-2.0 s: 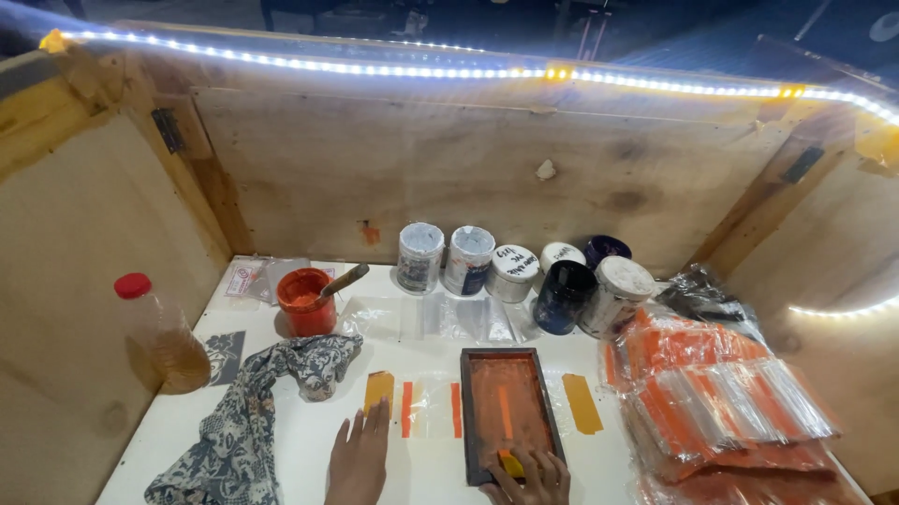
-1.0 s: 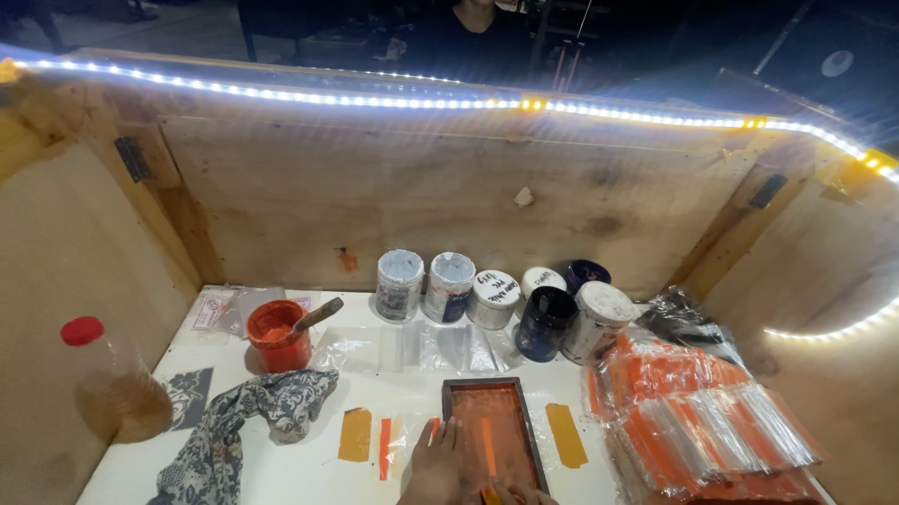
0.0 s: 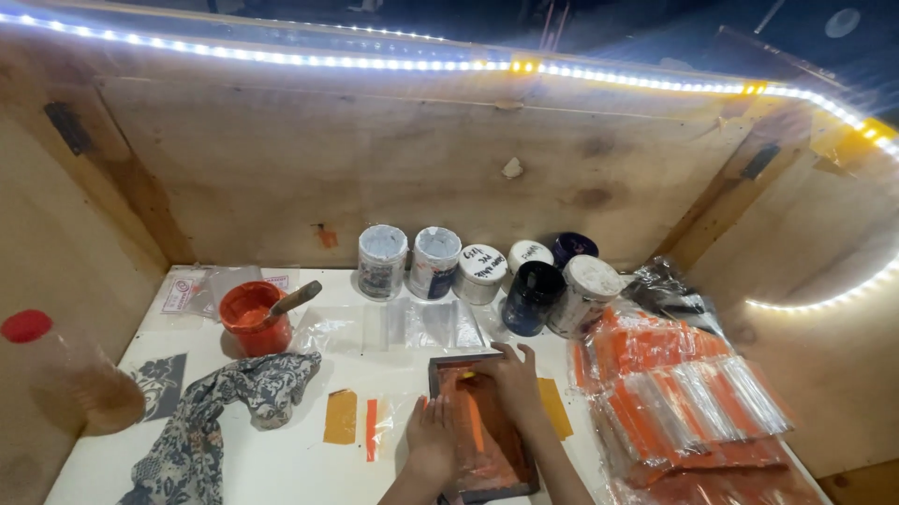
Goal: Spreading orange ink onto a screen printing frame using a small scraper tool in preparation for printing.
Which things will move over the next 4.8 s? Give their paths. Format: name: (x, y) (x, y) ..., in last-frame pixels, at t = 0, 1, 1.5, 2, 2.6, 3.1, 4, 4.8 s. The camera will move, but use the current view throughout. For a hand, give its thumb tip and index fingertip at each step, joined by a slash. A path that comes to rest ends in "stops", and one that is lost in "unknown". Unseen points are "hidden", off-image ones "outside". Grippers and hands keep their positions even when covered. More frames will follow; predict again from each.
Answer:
small yellow squeegee: (469, 376) (474, 413) (491, 473) (473, 422) (481, 415) (483, 379) (476, 450) (485, 395)
left hand: (453, 492)/(449, 404) (461, 498)/(451, 409) outside/(451, 406) (465, 483)/(454, 407) outside/(457, 408) outside/(454, 409) (470, 489)/(454, 414) outside/(450, 406)
right hand: (469, 377)/(468, 373) (479, 426)/(473, 416) (504, 476)/(497, 469) (492, 431)/(478, 415) (494, 428)/(484, 412) (500, 386)/(490, 379) (496, 479)/(482, 456) (508, 397)/(495, 389)

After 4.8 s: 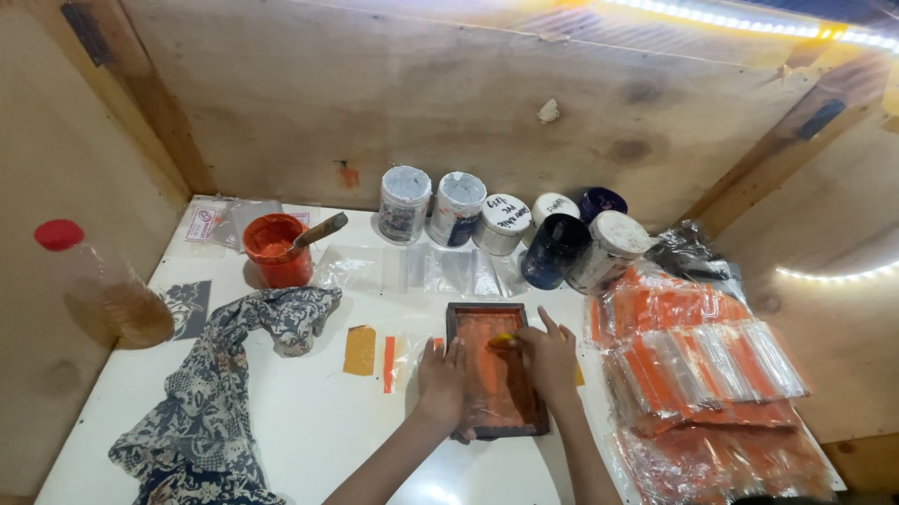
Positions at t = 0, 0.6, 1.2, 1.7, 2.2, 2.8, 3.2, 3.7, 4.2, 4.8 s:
small yellow squeegee: (501, 341) (494, 383) (486, 344) (504, 336) (502, 338) (490, 374) (485, 355) (503, 354) (480, 334) (501, 395)
right hand: (524, 343)/(512, 335) (502, 398)/(495, 382) (492, 345)/(483, 337) (517, 335)/(508, 328) (510, 342)/(507, 335) (498, 386)/(496, 371) (491, 370)/(486, 349) (512, 357)/(506, 349) (497, 338)/(482, 329) (513, 414)/(506, 386)

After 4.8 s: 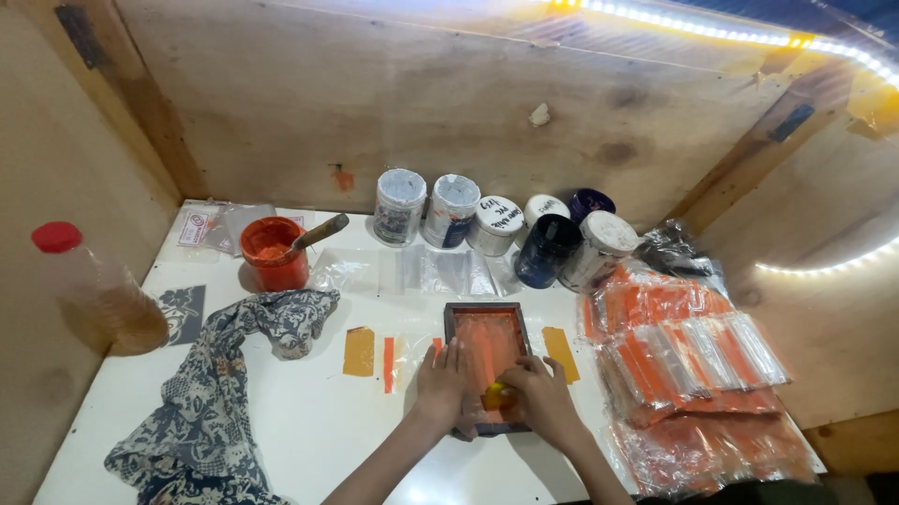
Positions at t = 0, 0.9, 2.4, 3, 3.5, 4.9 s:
small yellow squeegee: (497, 393) (486, 317) (510, 419) (515, 406) (562, 395) (528, 420)
dark wooden screen printing frame: (489, 366) (495, 366) (499, 367) (507, 355) (535, 350) (526, 367)
clear plastic sheet with orange stripes: (414, 361) (414, 361) (442, 362) (443, 359) (434, 361) (427, 365)
left hand: (475, 442)/(465, 348) (468, 422)/(465, 417) (417, 400)/(429, 375) (409, 415)/(424, 370) (400, 413)/(407, 369) (393, 422)/(401, 375)
right hand: (509, 410)/(501, 384) (494, 323)/(488, 314) (478, 441)/(491, 404) (488, 421)/(499, 406) (531, 418)/(539, 399) (500, 436)/(510, 419)

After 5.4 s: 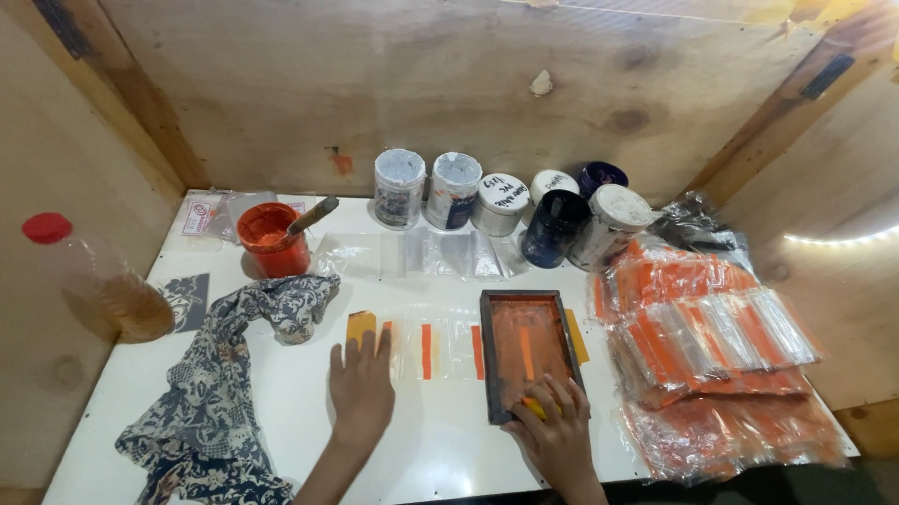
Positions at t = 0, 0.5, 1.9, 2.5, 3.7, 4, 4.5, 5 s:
orange ink jar: (274, 240) (274, 240) (274, 240) (274, 240) (280, 240) (298, 248) (412, 328) (432, 316)
wooden-handled ink spatula: (303, 223) (303, 223) (303, 223) (303, 223) (315, 226) (351, 271) (471, 385) (559, 409)
clear plastic sheet with orange stripes: (428, 351) (428, 351) (431, 356) (446, 377) stops
left hand: (374, 376)/(383, 330) (347, 352)/(365, 306) (444, 374)/(454, 350) (422, 360)/(431, 326) (311, 260)/(250, 244) (324, 266)/(260, 237) (417, 347)/(367, 305) (445, 348)/(393, 301)
right hand: (504, 425)/(514, 408) (507, 424)/(517, 408) (505, 426)/(517, 410) (507, 427)/(516, 410) (511, 423)/(521, 401) (486, 424)/(524, 382) (503, 428)/(509, 391) (625, 440)/(588, 428)

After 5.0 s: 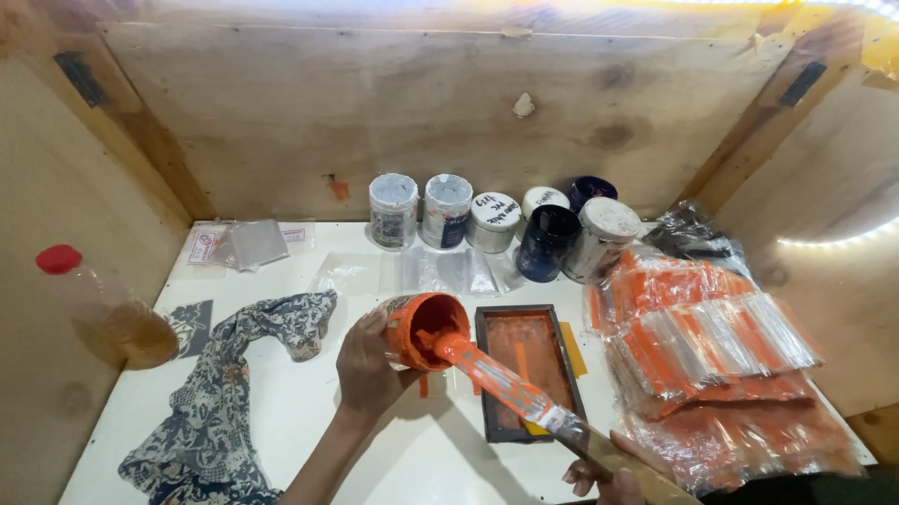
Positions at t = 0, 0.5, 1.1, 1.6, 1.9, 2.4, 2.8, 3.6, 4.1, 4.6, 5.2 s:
wooden-handled ink spatula: (558, 421) (506, 425) (515, 437) (537, 441) (604, 420) (594, 388) (594, 392) (549, 401) (533, 399) (522, 398) (563, 394)
left hand: (439, 362)/(386, 317) (440, 362)/(400, 326) (426, 357)/(384, 325) (433, 360)/(387, 326) (429, 361)/(386, 325) (449, 382)/(399, 335) (443, 378)/(397, 334) (438, 374)/(388, 332) stops
right hand: (625, 451)/(588, 440) (539, 500)/(538, 469) (588, 501)/(574, 463) (615, 504)/(600, 468) (634, 493)/(648, 470) (639, 419)/(620, 420) (636, 416)/(636, 419) (564, 455)/(555, 438) (534, 477)/(536, 454) (523, 468)/(520, 451) (582, 445)/(599, 429)

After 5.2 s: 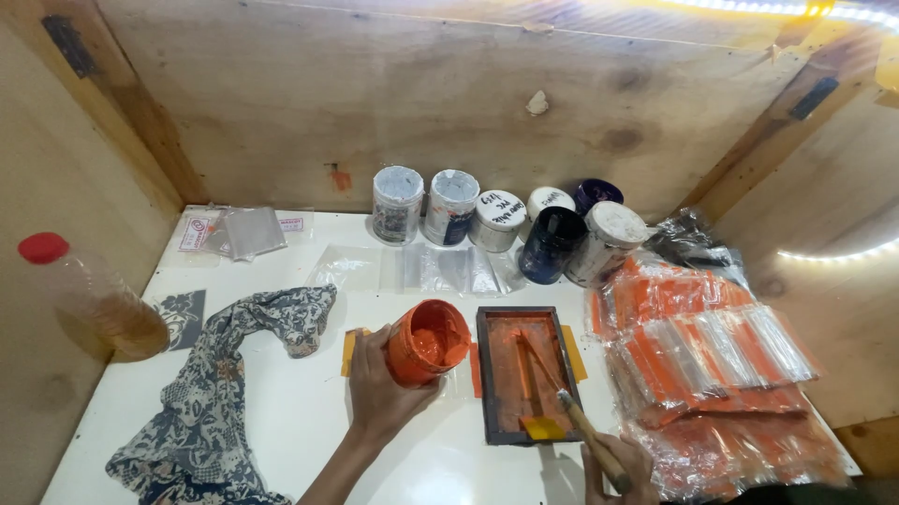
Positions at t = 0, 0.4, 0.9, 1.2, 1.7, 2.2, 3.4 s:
orange ink jar: (427, 342) (427, 343) (426, 341) (425, 342) (424, 341) (428, 345) (407, 339)
wooden-handled ink spatula: (565, 400) (565, 398) (538, 406) (562, 402) (592, 404) (623, 399) (444, 343)
left hand: (442, 378)/(390, 331) (440, 378)/(390, 331) (441, 377)/(388, 330) (440, 378)/(388, 331) (440, 377)/(387, 330) (439, 379)/(392, 332) (428, 372)/(371, 324)
right hand: (581, 452)/(599, 437) (577, 460)/(593, 439) (542, 467)/(550, 463) (567, 467)/(577, 459) (617, 463)/(622, 450) (688, 452)/(663, 448) (442, 343)/(458, 325)

